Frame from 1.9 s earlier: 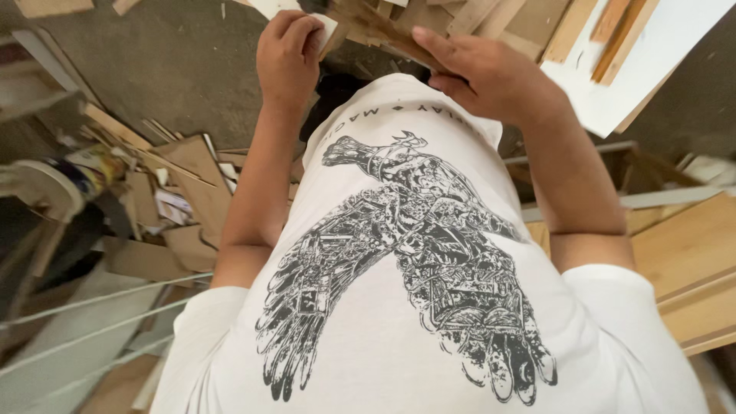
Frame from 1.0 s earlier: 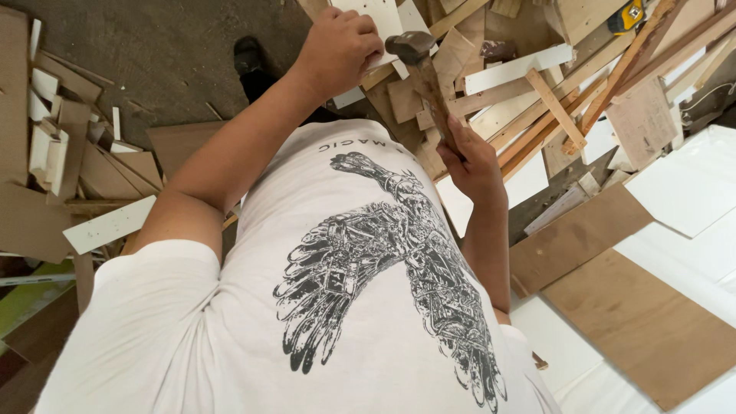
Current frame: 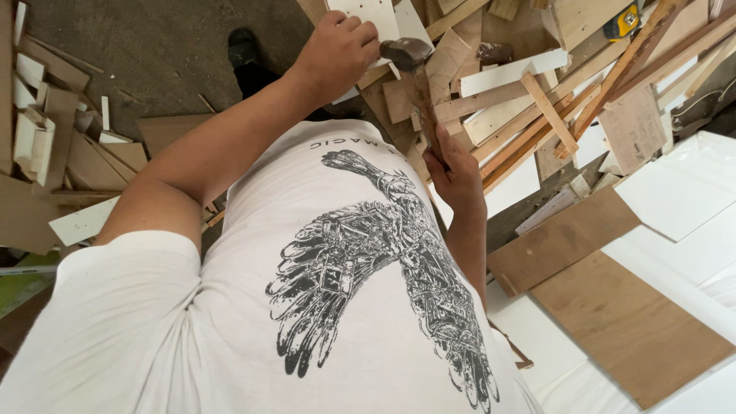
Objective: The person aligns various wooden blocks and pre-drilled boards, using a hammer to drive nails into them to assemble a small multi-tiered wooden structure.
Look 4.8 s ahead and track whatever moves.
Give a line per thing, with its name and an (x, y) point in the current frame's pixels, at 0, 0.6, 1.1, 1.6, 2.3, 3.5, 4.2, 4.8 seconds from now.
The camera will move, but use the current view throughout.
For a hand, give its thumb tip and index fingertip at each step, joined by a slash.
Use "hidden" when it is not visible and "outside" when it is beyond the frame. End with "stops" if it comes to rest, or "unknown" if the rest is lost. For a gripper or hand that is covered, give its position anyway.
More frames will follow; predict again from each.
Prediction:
claw hammer with wooden handle: (419, 92) (422, 91) (438, 68) (410, 71) (409, 77) (409, 80) (417, 80) (450, 80)
wooden structure with white drilled boards: (368, 23) (365, 17) (347, 3) outside (335, 2) (339, 5) outside (348, 1)
left hand: (372, 56)/(367, 54) (372, 60)/(370, 58) (357, 44)/(363, 43) (351, 42)/(356, 40) (350, 48)/(352, 46) (349, 42)/(353, 41) (345, 36)/(361, 28) (358, 43)/(358, 35)
right hand: (426, 155)/(439, 123) (423, 153)/(441, 121) (432, 139)/(456, 105) (423, 139)/(438, 104) (441, 127)/(435, 102) (442, 133)/(438, 108) (443, 136)/(444, 111) (448, 134)/(469, 101)

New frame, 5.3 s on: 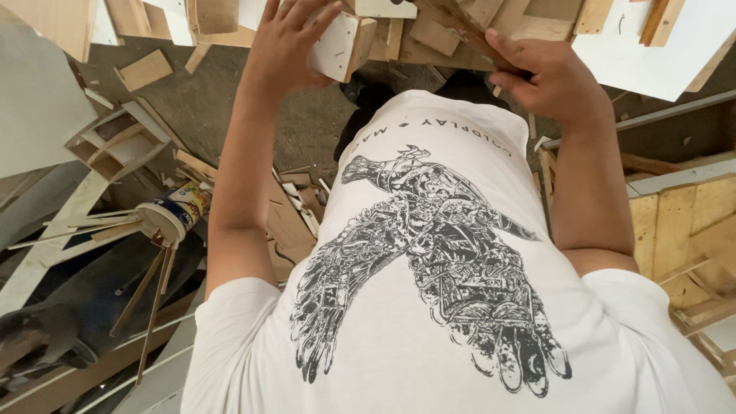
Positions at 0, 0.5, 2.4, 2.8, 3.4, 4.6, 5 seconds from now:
claw hammer with wooden handle: (462, 25) (454, 18) (284, 198) (267, 172) (282, 108) (285, 75) (305, 92)
wooden structure with white drilled boards: (316, 34) (247, 14) hidden outside (254, 4) outside (271, 2)
left hand: (327, 79)/(335, 8) (317, 56)/outside unknown
right hand: (493, 82)/(488, 30) (487, 89)/(489, 40) (241, 215)/(274, 211) (223, 195)/(259, 190) (235, 141)/(265, 137) (238, 108)/(253, 102) (244, 116)/(264, 114)

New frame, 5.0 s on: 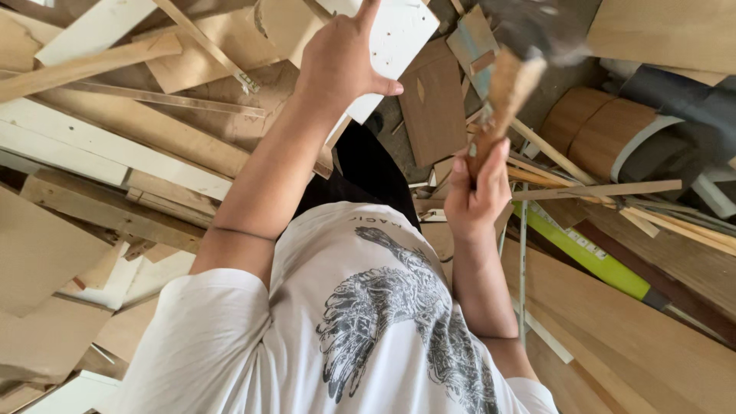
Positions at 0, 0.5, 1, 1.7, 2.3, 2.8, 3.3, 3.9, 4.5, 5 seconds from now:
claw hammer with wooden handle: (512, 86) (513, 98) (482, 86) (534, 70) (463, 88) (407, 71) (420, 69) (530, 100) (433, 71) (405, 67)
wooden structure with white drilled boards: (379, 52) (376, 50) (372, 52) (367, 47) (360, 54) (352, 56) (360, 53) (346, 53) (342, 55) (345, 59)
left hand: (394, 91)/outside (389, 90)/outside (386, 93)/outside (384, 85)/outside (376, 91)/outside (376, 97)/outside (376, 96)/outside (368, 87)/outside (365, 92)/outside (364, 101)/outside
right hand: (461, 161)/(499, 141) (449, 165)/(488, 152) (437, 150)/(467, 132) (455, 159)/(502, 140) (429, 153)/(456, 137) (403, 146)/(428, 130) (411, 145)/(434, 128) (441, 162)/(490, 148) (411, 147)/(429, 131) (403, 141)/(419, 121)

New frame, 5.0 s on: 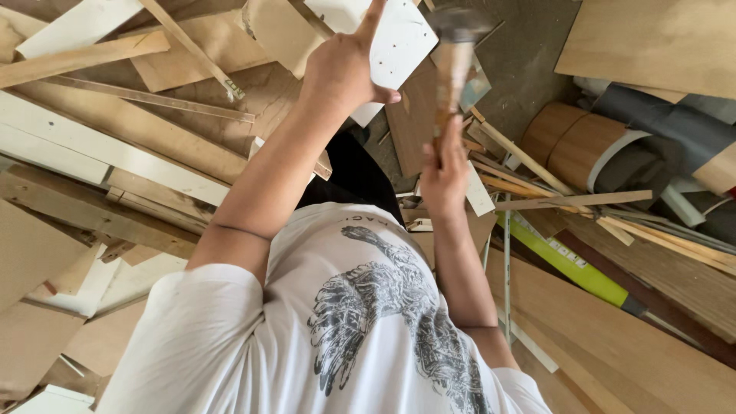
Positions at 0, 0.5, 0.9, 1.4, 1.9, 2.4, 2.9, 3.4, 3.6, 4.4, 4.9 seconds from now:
claw hammer with wooden handle: (453, 71) (523, 116) (525, 122) (581, 147) (551, 128) (523, 112) (494, 120) (425, 89) (544, 131) (517, 108) (572, 123)
left hand: (395, 102)/outside (396, 107)/outside (395, 103)/outside (394, 103)/outside (400, 96)/outside (391, 102)/outside (388, 106)/outside (393, 109)/(384, 5) (389, 100)/(378, 2) (391, 109)/(385, 6) (389, 105)/(386, 4)
right hand: (435, 143)/(465, 122) (450, 163)/(493, 156) (447, 166)/(488, 160) (466, 173)/(520, 174) (469, 173)/(520, 164) (448, 163)/(492, 153) (435, 160)/(464, 144) (422, 158)/(453, 137) (451, 180)/(499, 173) (449, 165)/(494, 149) (471, 167)/(518, 169)

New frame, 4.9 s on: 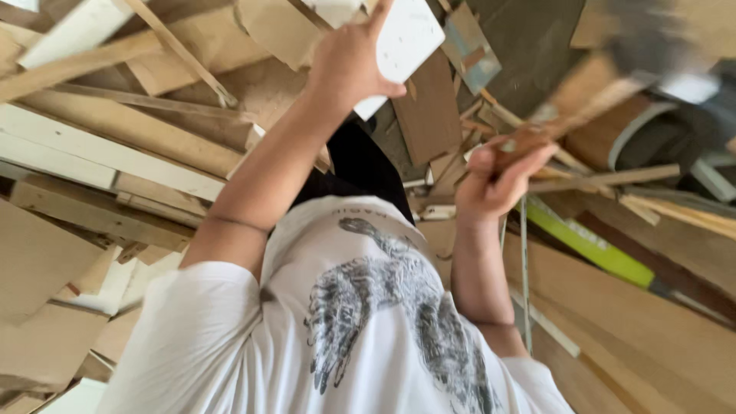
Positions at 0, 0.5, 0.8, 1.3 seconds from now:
claw hammer with wooden handle: (592, 92) (563, 136) (492, 70) (511, 90)
wooden structure with white drilled boards: (389, 53) (387, 52) (387, 53) (377, 39)
left hand: (396, 89)/outside (398, 94)/outside (400, 95)/outside (391, 73)/outside
right hand: (484, 148)/(533, 147) (455, 162)/(500, 155) (454, 139)/(486, 121) (461, 158)/(506, 134)

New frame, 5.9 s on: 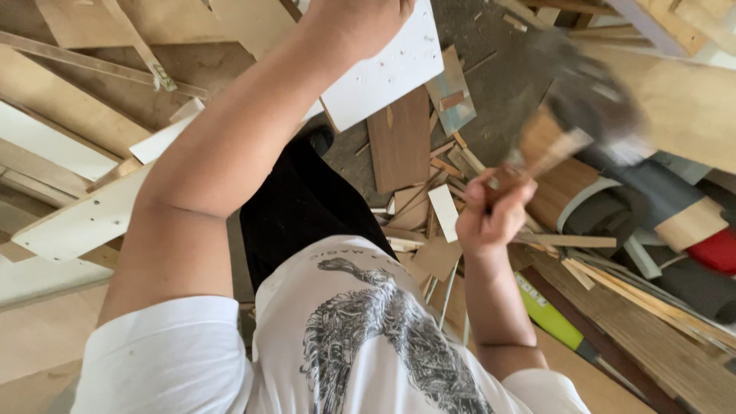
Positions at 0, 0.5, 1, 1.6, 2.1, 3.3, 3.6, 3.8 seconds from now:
claw hammer with wooden handle: (552, 136) (488, 132) (499, 129) (391, 156) (370, 184) (401, 190) (458, 154) (404, 180)
wooden structure with white drilled boards: (357, 75) (348, 76) (339, 77) (362, 67) (361, 91) (372, 109) stops
right hand: (472, 184)/(515, 183) (461, 173)/(487, 155) (454, 194)/(497, 173) (411, 192)/(431, 176) (403, 202)/(421, 176) (423, 210)/(449, 188) (442, 199)/(476, 181) (434, 210)/(457, 192)

